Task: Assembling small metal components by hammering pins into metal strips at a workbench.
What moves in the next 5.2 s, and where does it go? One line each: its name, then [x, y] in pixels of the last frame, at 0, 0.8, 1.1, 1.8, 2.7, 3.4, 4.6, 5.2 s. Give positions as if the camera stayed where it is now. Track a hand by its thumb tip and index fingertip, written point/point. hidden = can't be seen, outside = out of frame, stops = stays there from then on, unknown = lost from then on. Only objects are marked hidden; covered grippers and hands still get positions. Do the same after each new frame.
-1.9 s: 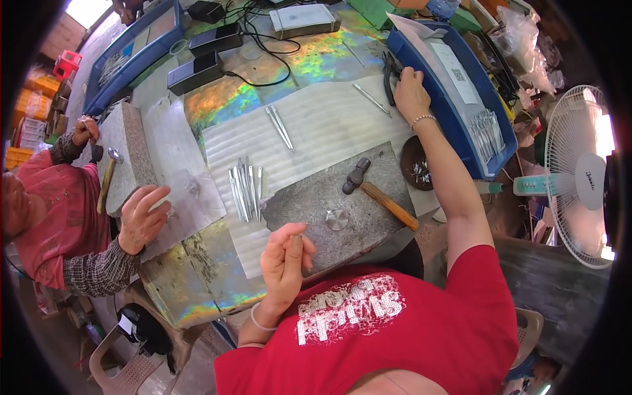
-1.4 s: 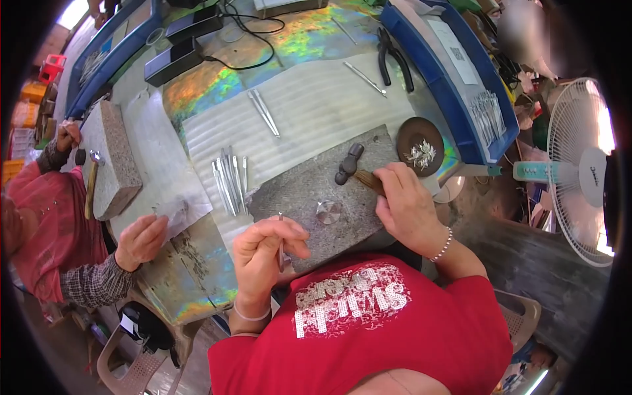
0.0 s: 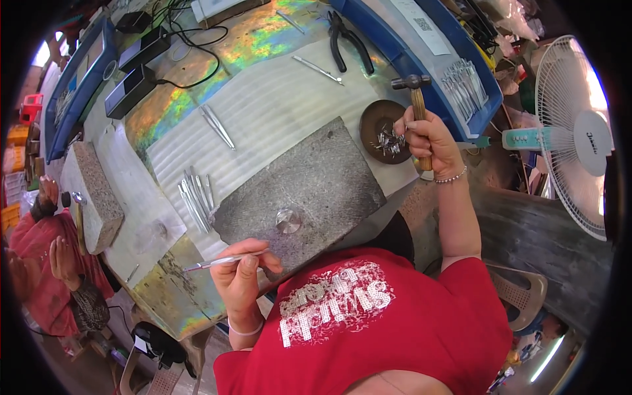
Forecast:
ball-peen hammer with wooden handle: [419, 107] [382, 172] [339, 208] [333, 216] [315, 191] [333, 198] [325, 227] [272, 296]
slim tapered metal strip: [225, 261] [260, 250] [266, 234] [264, 263] [238, 242] [250, 243] [304, 245] [305, 231]
tiny metal pin: hidden [355, 205] [322, 246] [311, 253] [282, 237] hidden hidden hidden
left hand: [250, 259]/[261, 244] [284, 255]/[295, 249] [287, 248]/[289, 232] [305, 258]/[303, 251] [271, 239]/[271, 233] [280, 230]/[281, 228] [291, 241]/[297, 226] [292, 230]/[292, 227]
right hand: [412, 123]/[415, 123] [367, 205]/[360, 198] [334, 248]/[328, 237] [323, 254]/[321, 239] [323, 213]/[314, 193] [331, 219]/[324, 204] [318, 258]/[308, 234] [342, 258]/[324, 223]

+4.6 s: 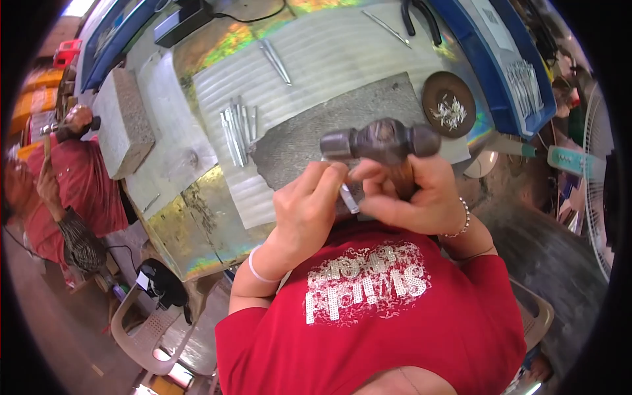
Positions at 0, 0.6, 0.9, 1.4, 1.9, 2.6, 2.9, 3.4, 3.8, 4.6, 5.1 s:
ball-peen hammer with wooden handle: [392, 156] [363, 184] [368, 226] [365, 229] [520, 357] [452, 191] [369, 133] [368, 138] stops
slim tapered metal strip: [346, 195] [351, 178] [349, 179] [351, 177] [362, 178] [279, 161] [260, 164] [277, 162] [300, 187] [365, 186] [371, 187]
slim tapered metal strip: [386, 28] [386, 28] [386, 28] [386, 28] [386, 28] [386, 28] [386, 28] [377, 19] [390, 25] [371, 185] [376, 185]
left hand: [332, 188]/[343, 172] [336, 176]/[339, 171] [339, 175]/[339, 175] [341, 177]/[342, 171] [338, 179]/[349, 171] [318, 176]/[325, 175] [274, 166]/[297, 172] [291, 169]/[298, 149] [302, 183]/[309, 157] [352, 204]/[353, 192] [363, 209]/[357, 198]
right hand: [365, 205]/[359, 175] [396, 205]/[390, 154] [425, 236]/[403, 197] [423, 241]/[398, 199] [449, 276]/[444, 233] [457, 211]/[456, 161] [406, 160]/[395, 127] [388, 28]/[385, 18] [391, 28]/[395, 28] [359, 202]/[364, 183] [366, 197]/[368, 186]

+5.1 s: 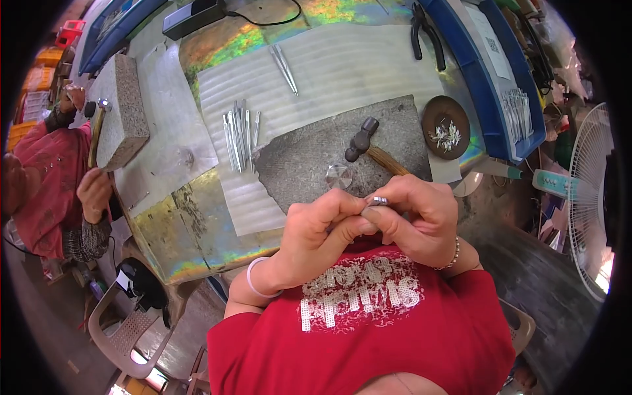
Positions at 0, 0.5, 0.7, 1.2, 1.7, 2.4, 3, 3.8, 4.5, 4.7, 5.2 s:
slim tapered metal strip: [375, 201] [368, 219] [366, 218] [365, 186] [300, 170] [366, 225] [360, 227] [355, 225] [357, 231] [358, 224] [334, 185]
slim tapered metal strip: [383, 200] [368, 219] [368, 220] [377, 188] [381, 40] [393, 61] stops
left hand: [366, 222]/[361, 212] [379, 204]/[372, 206] [383, 198]/[372, 201] [379, 172]/[367, 177] [288, 166]/[285, 162] [362, 240]/[357, 225] [357, 235]/[358, 220] [355, 235]/[352, 226] [354, 237]/[355, 223] [354, 233]/[352, 220] [323, 212]/[315, 205]
right hand: [373, 211]/[375, 201] [375, 166]/[386, 180] [375, 160]/[384, 174] [388, 119]/[389, 138] [380, 54]/[381, 40] [364, 207]/[357, 203] [353, 208]/[358, 204] [346, 206]/[347, 205] [348, 212]/[350, 210] [355, 201]/[352, 203] [530, 166]/[518, 141]

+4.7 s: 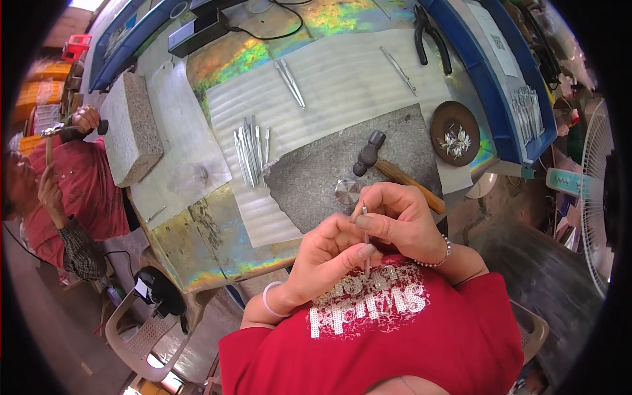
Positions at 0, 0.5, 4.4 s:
slim tapered metal strip: [366, 239] [340, 201] [286, 86]
left hand: [363, 248]/[361, 235] [332, 228]/[325, 222] [235, 145]/[232, 126]
right hand: [362, 218]/[360, 220] [536, 180]/[524, 154] [586, 228]/[597, 163]

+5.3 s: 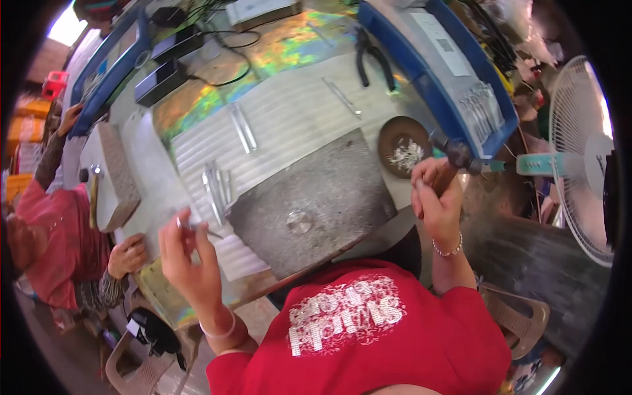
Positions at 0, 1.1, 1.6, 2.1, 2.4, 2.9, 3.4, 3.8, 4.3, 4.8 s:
ball-peen hammer with wooden handle: [449, 168] [410, 126] [418, 129] [409, 125] [433, 116] [380, 172] [354, 206] [354, 207] [330, 233] [302, 213]
slim tapered metal strip: [199, 229] [258, 252] [256, 246] [255, 245] [251, 247] [258, 240] [293, 233] [289, 231] [287, 234] [245, 239]
tiny metal pin: hidden hidden hidden hidden hidden hidden [322, 243] [322, 242] [302, 244] [283, 246]
left hand: [201, 231]/[190, 213] [272, 243]/[270, 238] [274, 243]/[270, 238] [274, 242]/[269, 236] [275, 245]/[268, 238] [276, 249]/[279, 238] [297, 238]/[307, 232] [293, 235]/[305, 233] [290, 233]/[297, 232] [261, 241]/[265, 237]
right hand: [420, 182]/[426, 177] [410, 139]/[416, 139] [415, 143]/[418, 142] [412, 143]/[418, 142] [421, 141]/[424, 140] [365, 208]/[368, 207] [328, 241]/[329, 236] [324, 244]/[329, 234] [313, 246]/[322, 228] [314, 233]/[304, 202]

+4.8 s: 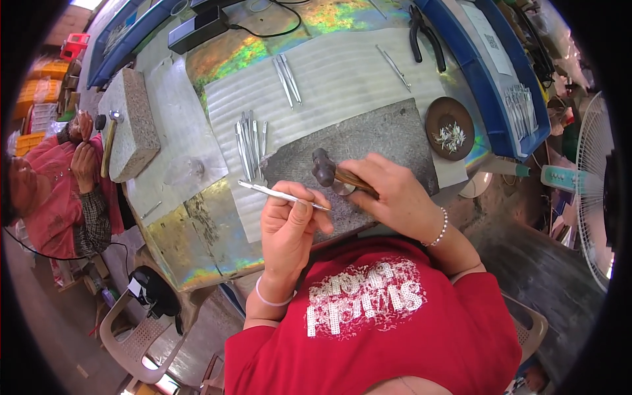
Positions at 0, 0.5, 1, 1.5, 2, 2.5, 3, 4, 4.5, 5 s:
ball-peen hammer with wooden handle: [345, 177] [394, 170] [390, 173] [390, 172] [394, 179] [375, 208] [405, 230] [398, 219] [497, 293] [414, 174]
slim tapered metal strip: [282, 196] [305, 191] [300, 193] [300, 191] [347, 216] [351, 208] [354, 199] [353, 196] [358, 196] [282, 182]
left hand: [301, 200]/[304, 196] [332, 191]/[333, 190] [331, 191]/[333, 188] [330, 188]/[332, 188] [339, 205]/[348, 190] [347, 205]/[355, 188] [339, 198]/[348, 190] [339, 197]/[348, 191] [340, 197]/[349, 190] [315, 193]/[323, 194]
right hand: [354, 199]/[348, 165] [380, 196]/[381, 176] [380, 196]/[381, 179] [379, 195]/[382, 178] [374, 211]/[375, 189] [379, 227]/[374, 199] [433, 251]/[418, 216] [429, 251]/[418, 212] [453, 283]/[453, 247] [429, 201]/[422, 165]

